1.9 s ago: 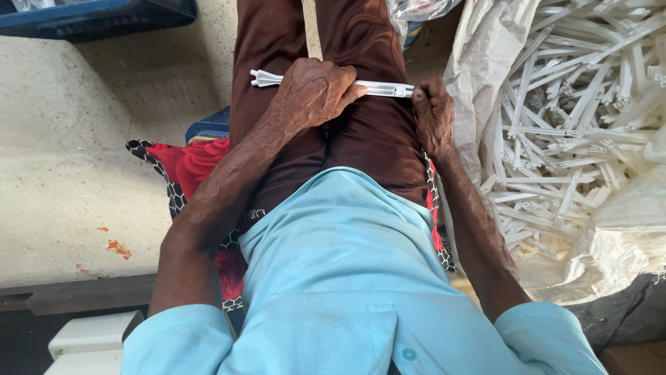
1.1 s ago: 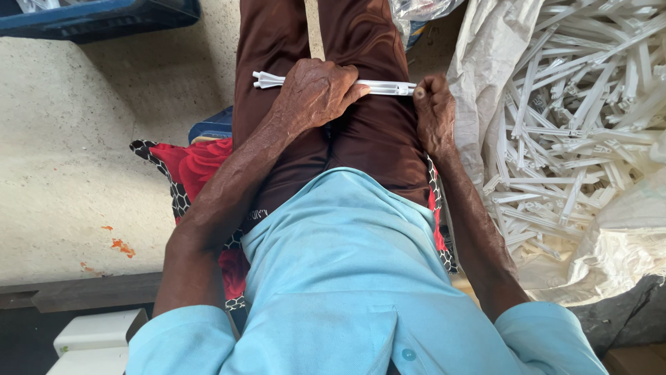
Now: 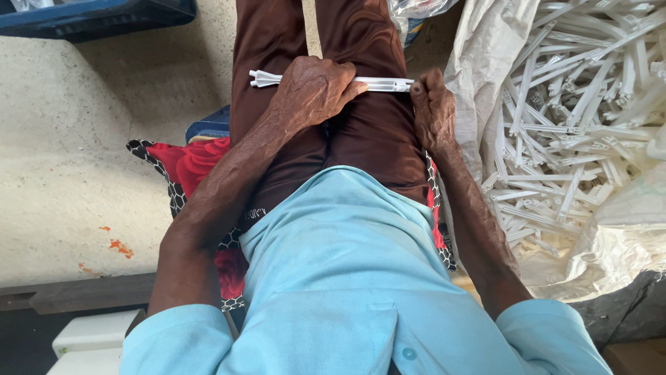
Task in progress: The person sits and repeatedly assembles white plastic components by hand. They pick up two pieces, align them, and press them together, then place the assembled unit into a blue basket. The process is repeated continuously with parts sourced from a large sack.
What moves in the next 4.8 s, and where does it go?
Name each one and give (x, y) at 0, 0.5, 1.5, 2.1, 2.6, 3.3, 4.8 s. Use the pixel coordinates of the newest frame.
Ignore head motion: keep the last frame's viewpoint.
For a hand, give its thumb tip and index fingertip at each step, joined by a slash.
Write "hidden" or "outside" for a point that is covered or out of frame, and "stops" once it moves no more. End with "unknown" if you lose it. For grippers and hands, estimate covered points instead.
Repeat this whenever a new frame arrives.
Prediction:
long white plastic channel piece: (331, 82) (333, 82) (330, 82) (334, 82) outside hidden hidden
left hand: (367, 89)/(339, 87) (367, 89)/(340, 87) (366, 90)/(339, 85) (369, 89)/(343, 86) outside (286, 42)/outside (297, 10)/outside
right hand: (417, 81)/(421, 92) (420, 77)/(421, 89) (413, 72)/(410, 100) (417, 71)/(417, 98) (476, 112)/(470, 116) (527, 122)/(527, 124) (548, 136)/(553, 149)

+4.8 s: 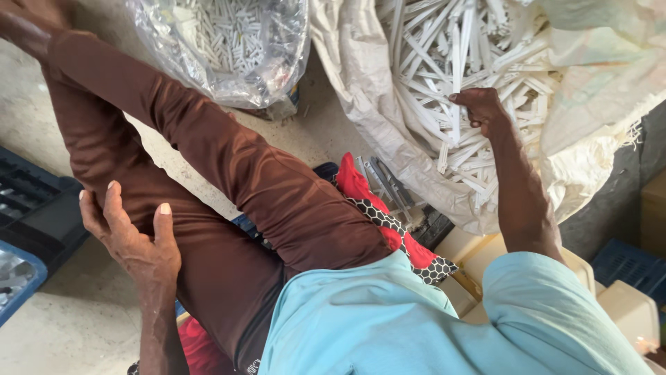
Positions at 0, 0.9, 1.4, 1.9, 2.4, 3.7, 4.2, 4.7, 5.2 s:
long white plastic channel piece: (457, 83) (227, 130) (193, 183) (230, 160) (264, 145) (158, 226) (193, 223) (233, 216) (239, 205)
long white plastic channel piece: hidden (233, 187) (147, 229) (149, 275) (250, 246) (112, 235) (139, 227) (196, 184) (199, 178)
handful of small white plastic pins: hidden hidden hidden hidden hidden (286, 199) (307, 163) (311, 149) (315, 152)
left hand: (169, 211)/(119, 189) (248, 186)/(250, 162) (143, 222)/(161, 202) (157, 277)/(140, 280) (269, 263)/(252, 277) (185, 260)/(164, 245) (180, 259)/(172, 241) (214, 227)/(212, 219) (219, 217)/(215, 211)
right hand: (452, 98)/(464, 106) (259, 210)/(263, 202) (248, 229)/(263, 231) (251, 210)/(249, 219) (255, 215)/(250, 219) (274, 196)/(255, 196) (305, 150)/(300, 147) (303, 152)/(301, 145) (297, 159)/(296, 153)

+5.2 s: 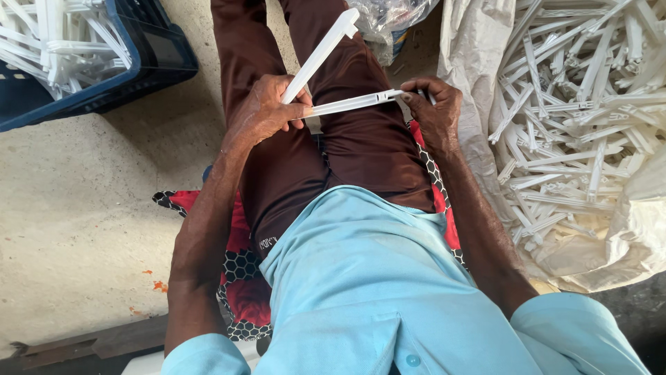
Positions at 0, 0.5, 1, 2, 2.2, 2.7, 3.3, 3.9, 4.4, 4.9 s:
long white plastic channel piece: (316, 59) (317, 59) (322, 61) (322, 59) (323, 58) (322, 59) (327, 65) stops
handful of small white plastic pins: (423, 96) (424, 97) (422, 99) (428, 111) (420, 111) (430, 109) hidden hidden hidden hidden
right hand: (402, 94)/(403, 89) (399, 95)/(403, 88) (397, 95)/(400, 93) (460, 77)/(432, 92) (451, 77)/(427, 90) (448, 72)/(435, 93) (404, 92)/(405, 89) (399, 96)/(404, 91) (405, 86)/(405, 105) (406, 87)/(410, 113)

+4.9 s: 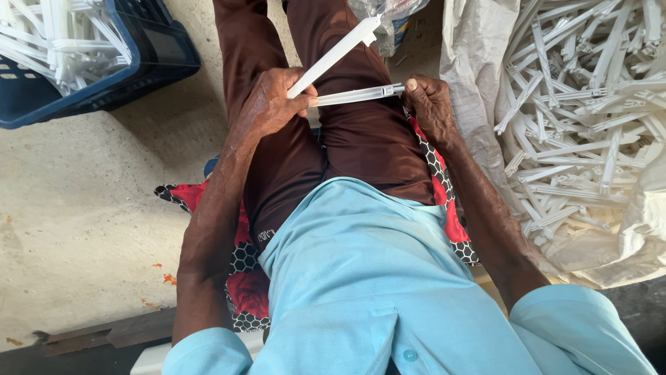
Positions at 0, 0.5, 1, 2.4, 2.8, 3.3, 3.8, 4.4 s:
right hand: (409, 80)/(414, 106) (406, 80)/(408, 100) (404, 82)/(408, 95) (406, 80)/(411, 99) (405, 84)/(409, 96) (401, 81)/(410, 99) (402, 76)/(411, 94) (399, 78)/(411, 89)

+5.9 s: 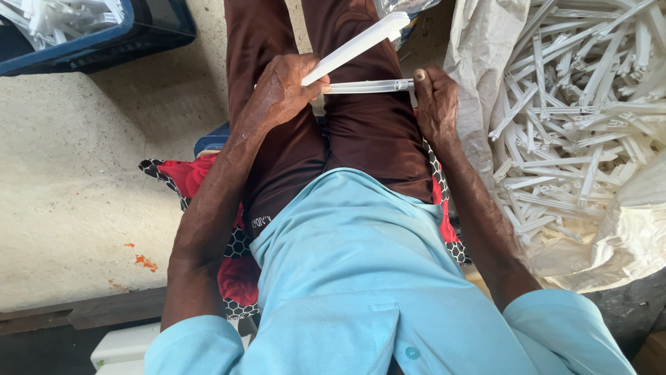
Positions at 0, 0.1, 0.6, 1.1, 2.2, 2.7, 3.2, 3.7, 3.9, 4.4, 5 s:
long white plastic channel piece: (353, 49) (352, 48) (340, 37) hidden (328, 91) stops
handful of small white plastic pins: hidden hidden (434, 99) (447, 90) hidden hidden hidden hidden hidden hidden hidden
left hand: (330, 84)/(326, 82) (329, 84)/(324, 80) (318, 77)/(311, 74) outside (328, 87)/(319, 91) (330, 89)/(321, 93) (330, 91)/(320, 93) (329, 92)/(322, 90) (329, 91)/(318, 92) stops
right hand: (419, 69)/(420, 89) (420, 74)/(421, 87) (443, 68)/(433, 85) (453, 73)/(452, 67) (418, 76)/(419, 69) (409, 80)/(412, 76) (418, 71)/(414, 90) (419, 71)/(416, 97) (417, 74)/(415, 89) (418, 75)/(415, 87) (413, 72)/(417, 90)

